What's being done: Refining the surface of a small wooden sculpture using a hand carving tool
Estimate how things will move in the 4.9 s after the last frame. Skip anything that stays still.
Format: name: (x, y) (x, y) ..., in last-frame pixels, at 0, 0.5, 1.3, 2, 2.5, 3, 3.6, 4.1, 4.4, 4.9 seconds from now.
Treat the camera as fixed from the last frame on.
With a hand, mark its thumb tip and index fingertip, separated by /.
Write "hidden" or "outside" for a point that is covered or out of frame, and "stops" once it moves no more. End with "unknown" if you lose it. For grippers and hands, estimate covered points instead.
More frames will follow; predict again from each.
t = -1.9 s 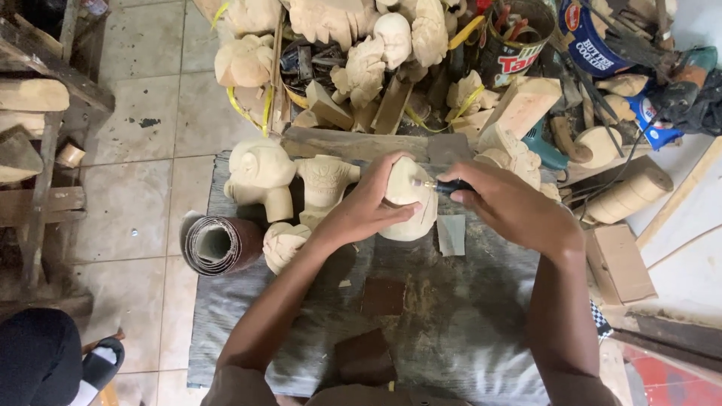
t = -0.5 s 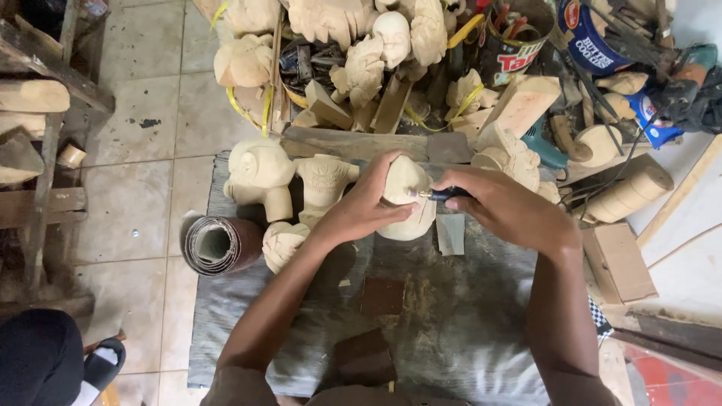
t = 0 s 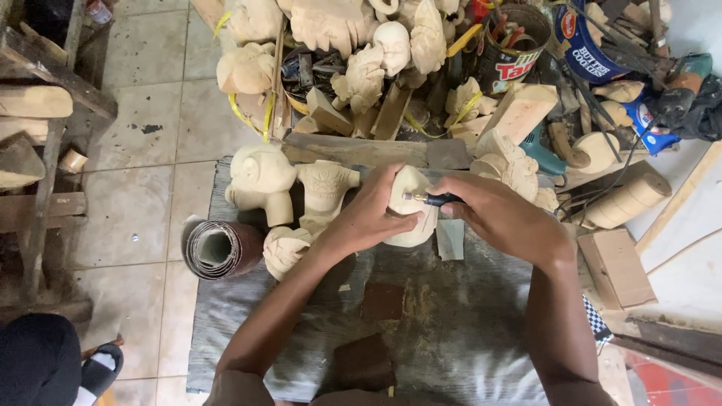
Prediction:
left hand: (422, 217)/(405, 165) (431, 216)/(411, 166) (421, 208)/(404, 170) (418, 205)/(401, 173) (417, 204)/(401, 172) (414, 208)/(402, 174) (424, 213)/(404, 176) (418, 212)/(404, 177) (426, 217)/(387, 163) (418, 216)/(400, 179)
right hand: (439, 203)/(435, 204) (451, 194)/(450, 199) (435, 199)/(429, 205) (437, 200)/(429, 203) (441, 200)/(431, 210) (435, 208)/(425, 214) (441, 205)/(427, 209) (442, 202)/(435, 211) (446, 208)/(430, 183) (439, 207)/(431, 211)

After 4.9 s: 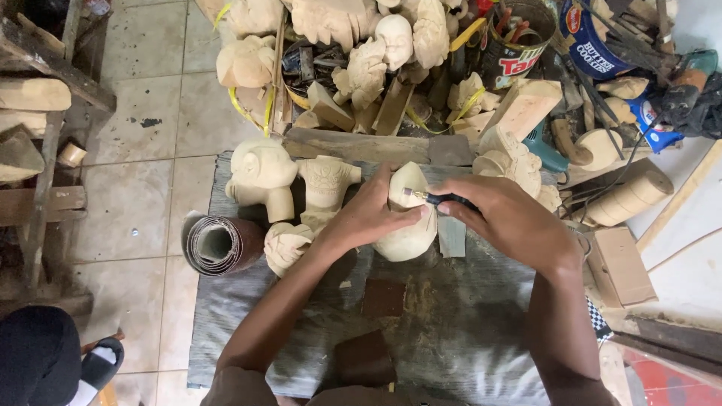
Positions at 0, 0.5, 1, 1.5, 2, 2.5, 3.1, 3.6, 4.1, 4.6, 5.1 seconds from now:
pale wooden head carving: (407, 213) (406, 213) (409, 210) (394, 194) (399, 196) (401, 198) (402, 198) stops
black rotary carving tool: (450, 200) (448, 205) (467, 183) (455, 178) (432, 188) (435, 185) (427, 193) (429, 192) stops
left hand: (420, 214)/(402, 177) (419, 212)/(396, 172) (430, 205)/(399, 160) (392, 179)/(389, 150) (413, 211)/(393, 159) (417, 214)/(396, 160) (422, 210)/(393, 152) (422, 216)/(395, 153) (425, 209)/(396, 151) stops
right hand: (442, 206)/(435, 210) (440, 209)/(432, 216) (454, 199)/(442, 194) (451, 189)/(439, 171) (440, 198)/(430, 189) (439, 198)/(435, 200) (427, 208)/(424, 202) (431, 202)/(423, 199) (426, 200)/(417, 200) (435, 194)/(422, 193) (437, 201)/(423, 196)

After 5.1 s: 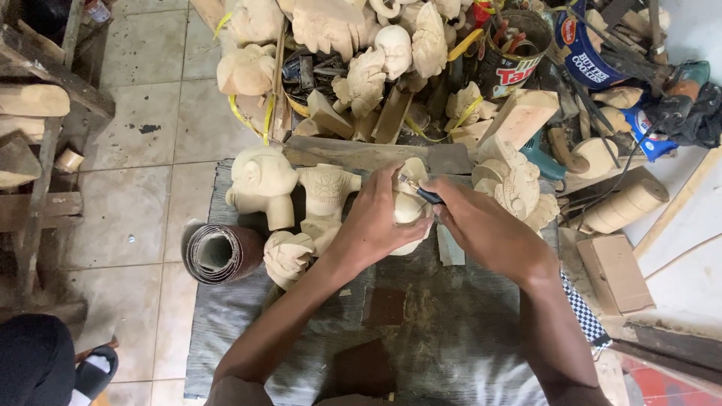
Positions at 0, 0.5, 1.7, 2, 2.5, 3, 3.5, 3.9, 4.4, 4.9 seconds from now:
black rotary carving tool: (432, 197) (436, 198) (440, 197) (439, 196) (440, 191) (441, 192) (436, 200) (437, 203) (453, 194) (455, 201)
right hand: (438, 211)/(424, 205) (438, 209)/(428, 210) (442, 207)/(434, 206) (440, 205)/(432, 206) (442, 200)/(436, 206) (442, 203)/(439, 211) (435, 206)/(426, 210) (437, 205)/(426, 211) (453, 202)/(442, 201) (451, 213)/(432, 193)

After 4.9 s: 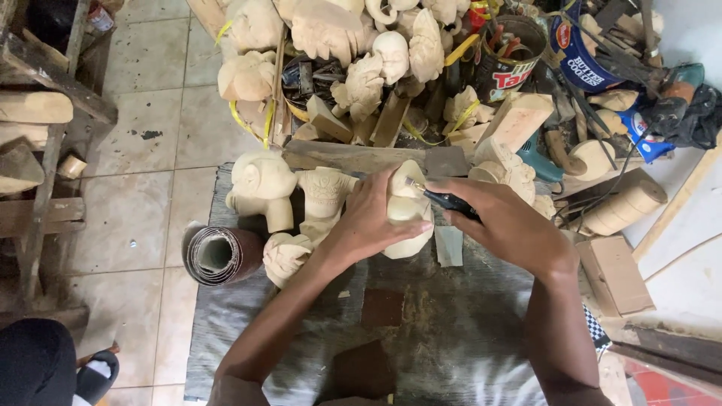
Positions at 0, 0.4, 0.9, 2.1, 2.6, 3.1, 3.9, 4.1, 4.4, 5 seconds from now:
right hand: (446, 213)/(426, 194) (447, 208)/(427, 196) (446, 210)/(427, 195) (448, 208)/(429, 199) (443, 208)/(423, 196) (440, 204)/(424, 197) (438, 205)/(433, 200) (442, 202)/(442, 202) stops

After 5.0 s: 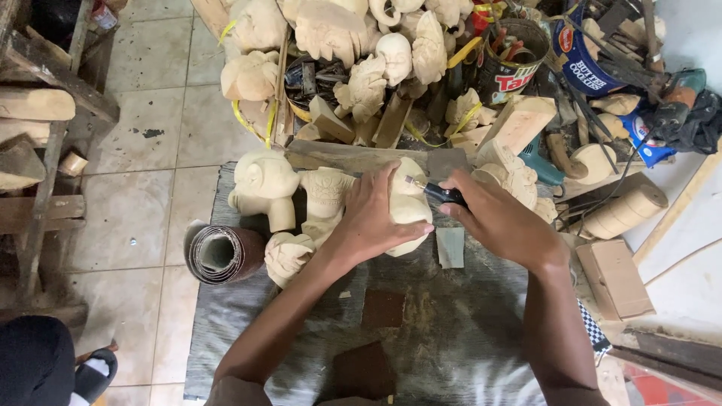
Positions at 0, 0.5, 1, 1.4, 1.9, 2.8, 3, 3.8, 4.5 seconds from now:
right hand: (445, 207)/(443, 204) (444, 212)/(443, 209) (448, 214)/(443, 210) (451, 210)/(449, 208) (454, 202)/(450, 198) (445, 209)/(429, 203) (444, 215)/(428, 206) (454, 221)/(433, 203) (447, 216)/(431, 201)

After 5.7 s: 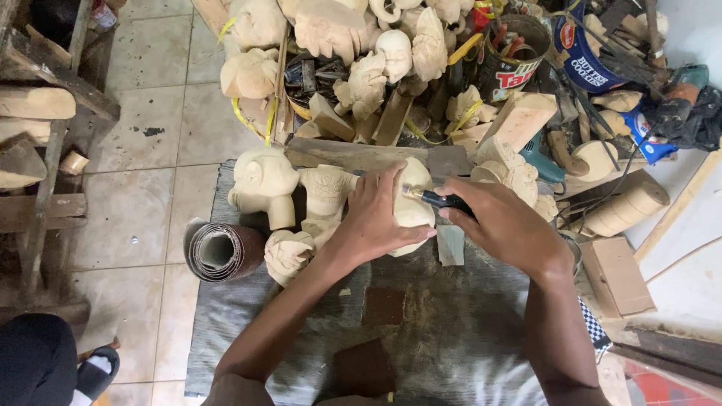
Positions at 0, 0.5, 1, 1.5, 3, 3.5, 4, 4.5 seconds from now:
right hand: (449, 213)/(435, 209) (453, 216)/(440, 212) (449, 214)/(435, 209) (453, 213)/(433, 200) stops

